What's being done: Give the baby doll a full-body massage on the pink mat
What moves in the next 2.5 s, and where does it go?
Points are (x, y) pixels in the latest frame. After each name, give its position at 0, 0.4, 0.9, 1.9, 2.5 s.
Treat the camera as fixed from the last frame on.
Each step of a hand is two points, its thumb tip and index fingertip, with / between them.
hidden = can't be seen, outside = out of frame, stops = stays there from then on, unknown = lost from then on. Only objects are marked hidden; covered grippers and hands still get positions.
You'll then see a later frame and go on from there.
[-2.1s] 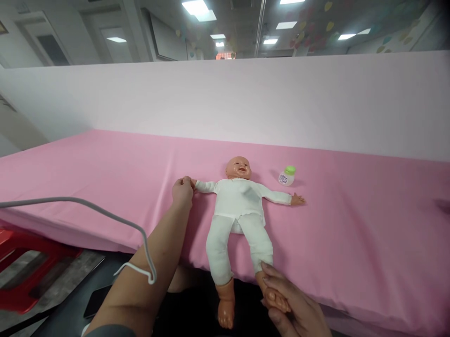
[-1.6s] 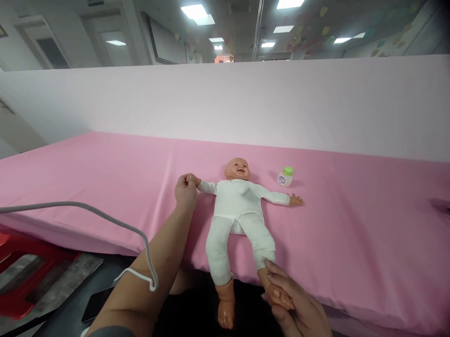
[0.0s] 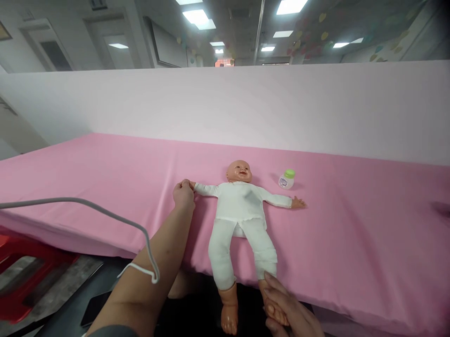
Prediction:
right hand: (267, 319)/(263, 291) (267, 316)/(265, 282) (259, 251)/(257, 231) (275, 309)/(270, 279) (271, 322)/(263, 293)

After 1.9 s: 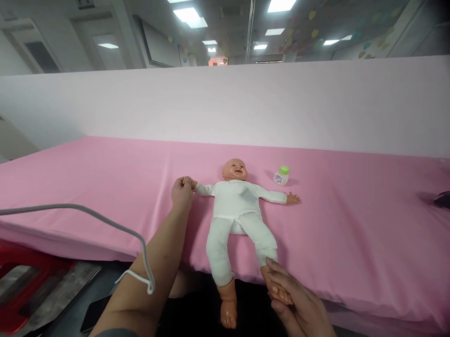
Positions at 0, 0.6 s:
left hand: (189, 180)/(190, 180) (185, 187)/(177, 179)
right hand: (271, 300)/(267, 272) (268, 313)/(260, 286)

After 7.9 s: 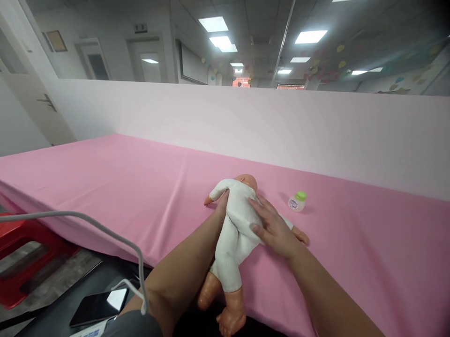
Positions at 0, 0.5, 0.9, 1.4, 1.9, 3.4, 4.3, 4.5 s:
right hand: (250, 223)/(249, 199) (245, 222)/(248, 199) (246, 217)/(250, 197) (244, 222)/(243, 210) (242, 223)/(241, 210) (248, 253)/(246, 247) (243, 239)/(243, 228) (244, 232)/(246, 215)

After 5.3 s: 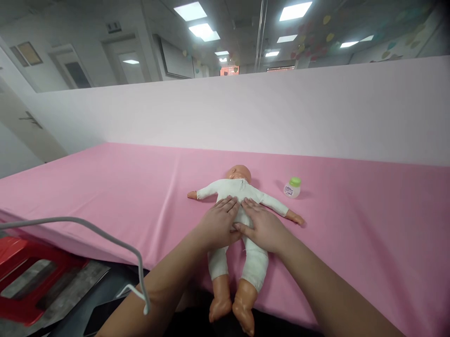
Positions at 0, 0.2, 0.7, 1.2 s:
left hand: (239, 231)/(240, 204) (241, 234)/(240, 206) (248, 225)/(239, 198) (249, 210)/(241, 191)
right hand: (235, 225)/(241, 201) (235, 226)/(239, 202) (238, 213)/(243, 195) (245, 205)/(246, 190)

